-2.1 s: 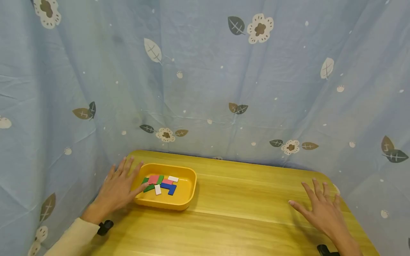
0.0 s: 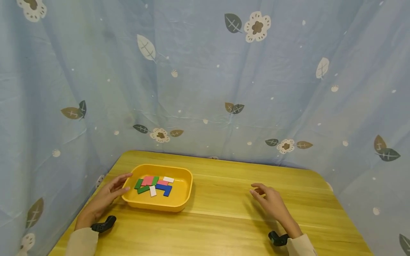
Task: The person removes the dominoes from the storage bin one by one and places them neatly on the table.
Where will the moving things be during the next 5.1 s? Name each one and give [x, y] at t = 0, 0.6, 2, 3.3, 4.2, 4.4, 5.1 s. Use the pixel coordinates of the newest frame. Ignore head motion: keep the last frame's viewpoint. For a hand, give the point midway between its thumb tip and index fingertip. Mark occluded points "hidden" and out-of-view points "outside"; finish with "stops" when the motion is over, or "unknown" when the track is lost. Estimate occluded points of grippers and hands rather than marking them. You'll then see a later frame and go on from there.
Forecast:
right hand: [248, 188] [237, 183] [182, 176] [155, 176] [153, 182] [152, 183] [152, 186]

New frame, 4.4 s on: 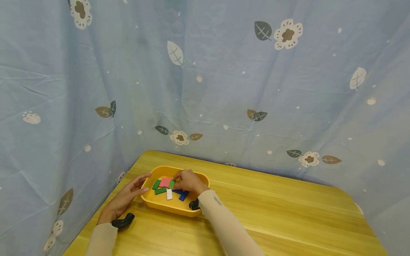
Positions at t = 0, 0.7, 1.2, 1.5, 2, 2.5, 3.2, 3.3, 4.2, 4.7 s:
light green domino: [172, 184] [171, 186] [171, 184] [174, 179] [186, 174] [201, 171] [218, 173] [222, 174] [241, 184] [241, 187]
right hand: [170, 185] [169, 187] [169, 186] [172, 180] [183, 175] [197, 172] [216, 174] [219, 174] [239, 184] [239, 186]

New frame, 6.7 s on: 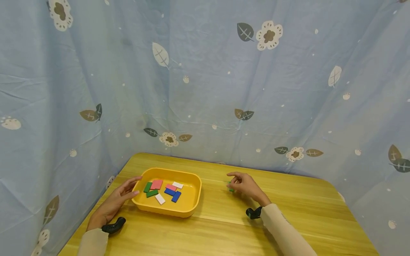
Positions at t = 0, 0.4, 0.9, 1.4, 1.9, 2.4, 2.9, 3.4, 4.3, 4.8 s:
blue domino: [176, 197] [176, 197] [176, 197] [176, 197] [176, 197] [176, 197] [175, 196] [171, 193] [171, 192] [170, 187]
right hand: [225, 180] [213, 177] [199, 178] [183, 181] [175, 192] [178, 200] [172, 198] [170, 194] [169, 195] [169, 189]

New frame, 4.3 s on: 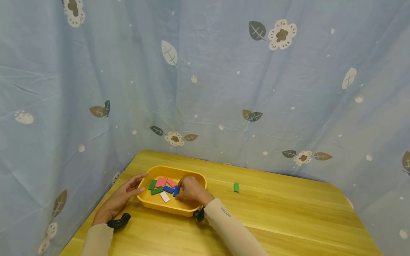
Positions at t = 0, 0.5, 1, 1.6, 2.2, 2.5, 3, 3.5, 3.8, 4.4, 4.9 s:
blue domino: [176, 191] [175, 186] [182, 181] [198, 178] [219, 179] [228, 180] [240, 184] [248, 187] stops
right hand: [174, 194] [174, 188] [179, 182] [197, 179] [217, 180] [226, 181] [238, 185] [246, 187] stops

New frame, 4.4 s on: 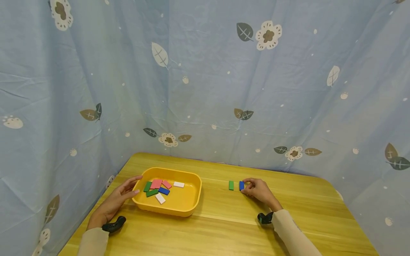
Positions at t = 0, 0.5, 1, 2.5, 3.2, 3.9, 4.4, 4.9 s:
right hand: [240, 186] [241, 186] [237, 180] [189, 176] [175, 186] [176, 191] stops

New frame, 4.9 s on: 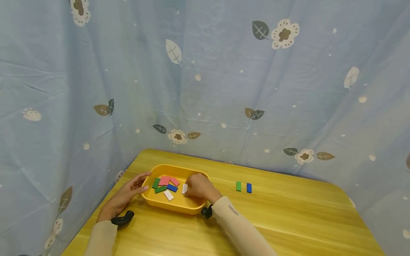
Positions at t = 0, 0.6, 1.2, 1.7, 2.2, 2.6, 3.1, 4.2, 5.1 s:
white domino: [185, 188] [184, 180] [200, 176] [217, 176] [232, 177] [244, 179] [256, 187] [260, 189] [259, 192]
right hand: [183, 191] [181, 182] [197, 177] [214, 177] [230, 178] [241, 180] [254, 187] [258, 189] [246, 177]

